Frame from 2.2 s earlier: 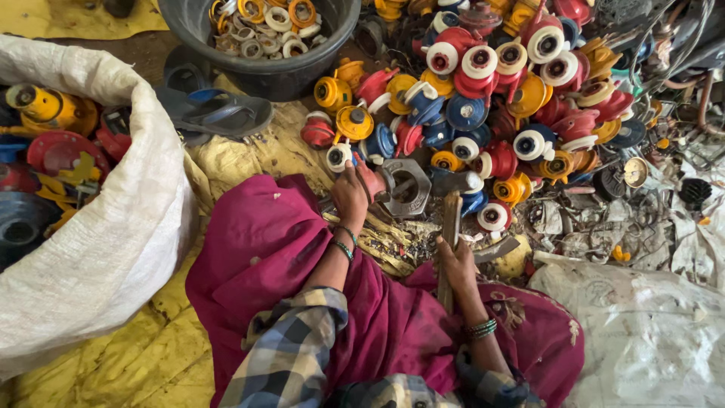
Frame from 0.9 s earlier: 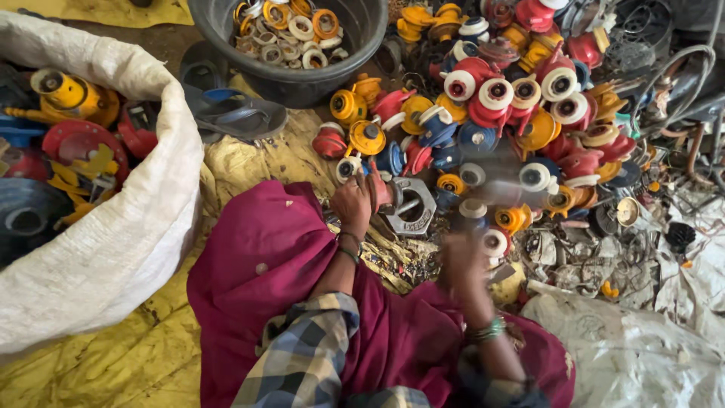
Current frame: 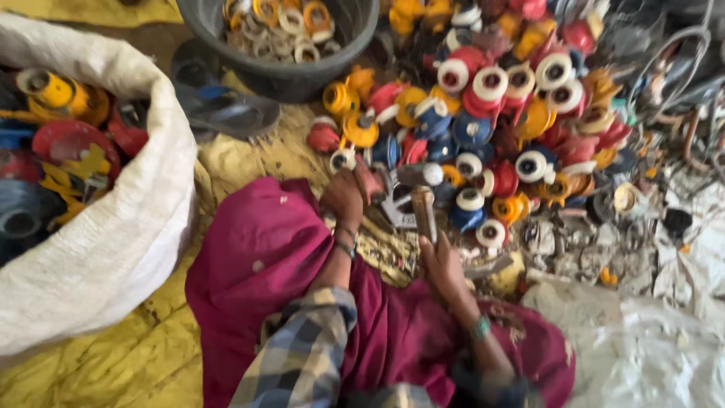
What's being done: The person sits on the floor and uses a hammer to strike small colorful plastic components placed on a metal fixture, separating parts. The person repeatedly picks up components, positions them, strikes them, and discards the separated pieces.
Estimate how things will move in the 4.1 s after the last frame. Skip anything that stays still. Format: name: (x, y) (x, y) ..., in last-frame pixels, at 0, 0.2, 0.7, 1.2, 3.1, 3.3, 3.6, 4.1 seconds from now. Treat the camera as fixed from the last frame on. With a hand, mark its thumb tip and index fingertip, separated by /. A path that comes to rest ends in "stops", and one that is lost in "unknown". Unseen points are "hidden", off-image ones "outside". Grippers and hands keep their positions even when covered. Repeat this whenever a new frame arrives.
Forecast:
wooden-handled hammer: (425, 211) (495, 191) (424, 205) (671, 207) (433, 208) (565, 205) (667, 228) (496, 203)
right hand: (426, 235)/(431, 235) (473, 223)/(466, 224) (428, 222)/(436, 222) (665, 214)/(632, 185) (434, 245)/(436, 242) (532, 237)/(525, 222) (557, 212)/(547, 193) (487, 232)/(477, 232)

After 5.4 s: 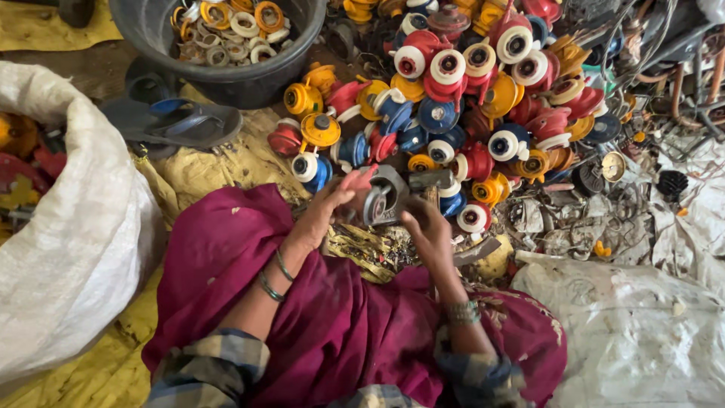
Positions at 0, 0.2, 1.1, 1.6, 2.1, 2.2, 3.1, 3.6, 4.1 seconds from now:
wooden-handled hammer: (433, 206) (432, 220) (432, 220) (433, 218) (435, 220) (433, 220) (429, 215) (402, 206) (374, 218)
red regulator with metal collar: (362, 195) (366, 194) (364, 198) (339, 187) (347, 188) (344, 189) (353, 178) (346, 177) (343, 176)
left hand: (346, 192)/(359, 178) (358, 188)/(359, 176) (355, 179)/(361, 177) (343, 175)/(331, 177) (332, 171)/(323, 183) (331, 171)/(322, 186) (336, 168)/(337, 189) (331, 170)/(330, 182) (330, 167)/(335, 180)
right hand: (403, 215)/(409, 200) (366, 213)/(385, 183) (354, 221)/(381, 186) (419, 225)/(434, 207) (425, 240)/(440, 242) (426, 236)/(440, 241) (418, 238)/(429, 235) (390, 225)/(409, 215) (370, 237)/(388, 229)

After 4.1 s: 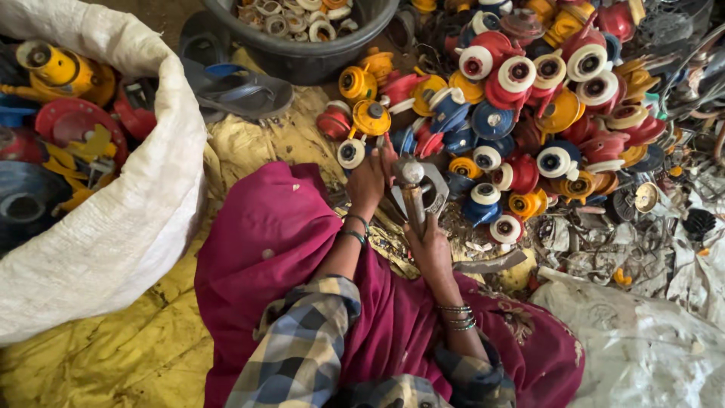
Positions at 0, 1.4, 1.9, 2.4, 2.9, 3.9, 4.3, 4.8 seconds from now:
wooden-handled hammer: (415, 210) (674, 224) (542, 192) (446, 200) (673, 189) (485, 225) (478, 223) (475, 223)
red regulator with metal collar: (387, 162) (393, 169) (393, 167) (391, 159) (392, 165) (393, 157) (393, 147) (396, 173)
left hand: (377, 150)/(377, 164) (375, 153)/(373, 172) (374, 154)/(373, 167) (376, 150)/(375, 167) (380, 151)/(370, 171) (390, 168)/(405, 142) (403, 160)/(391, 129) (396, 157)/(382, 167)
right hand: (407, 228)/(425, 222) (604, 230)/(589, 213) (525, 216)/(515, 213) (446, 217)/(451, 218) (649, 206)/(616, 168) (473, 234)/(481, 230) (469, 229)/(478, 230) (466, 229)/(478, 233)

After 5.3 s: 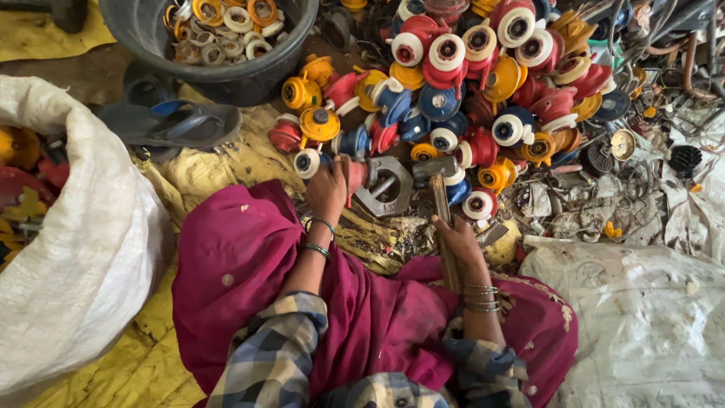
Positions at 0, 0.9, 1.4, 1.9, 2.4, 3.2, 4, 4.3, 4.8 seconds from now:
wooden-handled hammer: (442, 210) (431, 195) (409, 191) (447, 186) (574, 167) (595, 168) (469, 187) (441, 204) (450, 204)
red regulator with metal collar: (355, 175) (358, 178) (356, 177) (356, 177) (353, 179) (352, 177) (339, 171) stops
left hand: (338, 159)/(335, 173) (337, 161)/(337, 183) (336, 161)/(337, 182) (337, 163)/(340, 185) (332, 166)/(338, 187) (331, 168)/(335, 189) (349, 168)/(322, 173) (363, 182)/(325, 157) (344, 174)/(333, 174)
right hand: (435, 219)/(439, 227) (429, 214)/(428, 214) (407, 207)/(409, 212) (421, 209)/(420, 208) (540, 197)/(520, 178) (539, 177)/(519, 158) (465, 205)/(456, 210) (444, 211)/(440, 220) (451, 207)/(465, 206)

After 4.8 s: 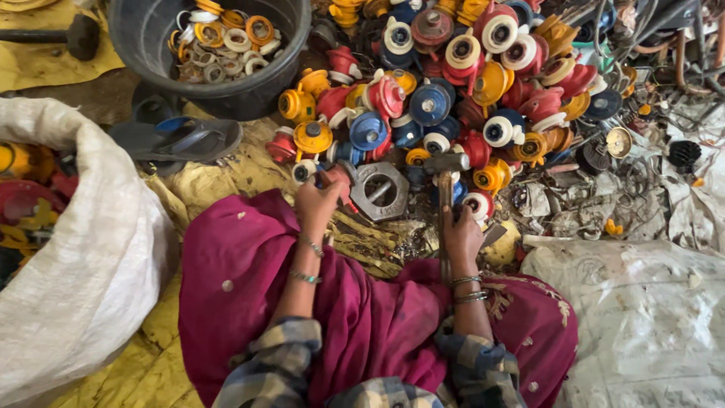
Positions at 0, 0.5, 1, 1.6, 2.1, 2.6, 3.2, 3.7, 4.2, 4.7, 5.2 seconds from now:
red regulator with metal collar: (338, 181) (383, 203) (402, 208) (398, 211) (396, 215) (388, 216) (337, 206) (340, 190) (342, 190) (347, 193) (350, 192)
left hand: (340, 181)/(331, 181) (384, 216)/(375, 185) (398, 227)/(398, 184) (405, 212)/(390, 188) (410, 217)/(392, 190) (398, 211)/(385, 197) (324, 180)/(330, 196) (312, 185)/(331, 190) (322, 179)/(328, 191) (325, 177)/(333, 190) (329, 176)/(336, 192)
right hand: (448, 207)/(462, 206) (407, 223)/(417, 198) (409, 224)/(421, 196) (403, 227)/(411, 198) (400, 231)/(407, 204) (394, 232)/(396, 212) (447, 214)/(454, 202) (438, 225)/(454, 217) (436, 224)/(453, 219) (434, 215)/(445, 225) (431, 217)/(435, 217)

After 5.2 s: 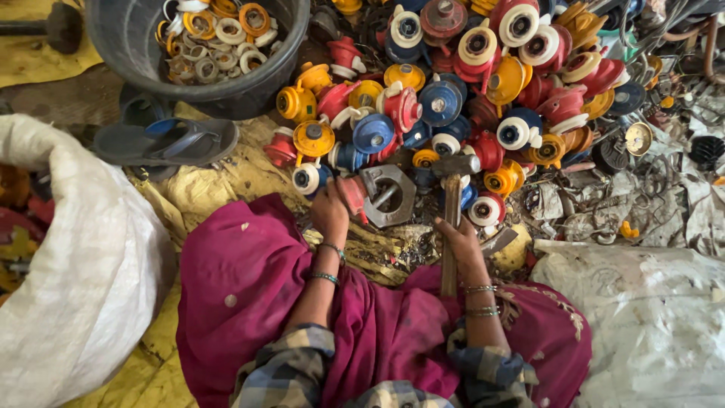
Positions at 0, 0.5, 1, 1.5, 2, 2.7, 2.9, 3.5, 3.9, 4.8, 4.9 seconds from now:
wooden-handled hammer: (452, 209) (440, 213) (417, 202) (402, 208) (619, 206) (615, 187) (396, 208) (521, 183) (516, 180) (569, 182) (634, 205)
right hand: (438, 220)/(441, 220) (432, 228)/(444, 220) (416, 220)/(422, 219) (415, 221)/(422, 223) (557, 219)/(542, 192) (560, 192)/(552, 173) (423, 219)/(431, 209) (447, 206)/(457, 195) (493, 193)/(471, 192) (533, 203)/(538, 201) (556, 192)/(570, 184)

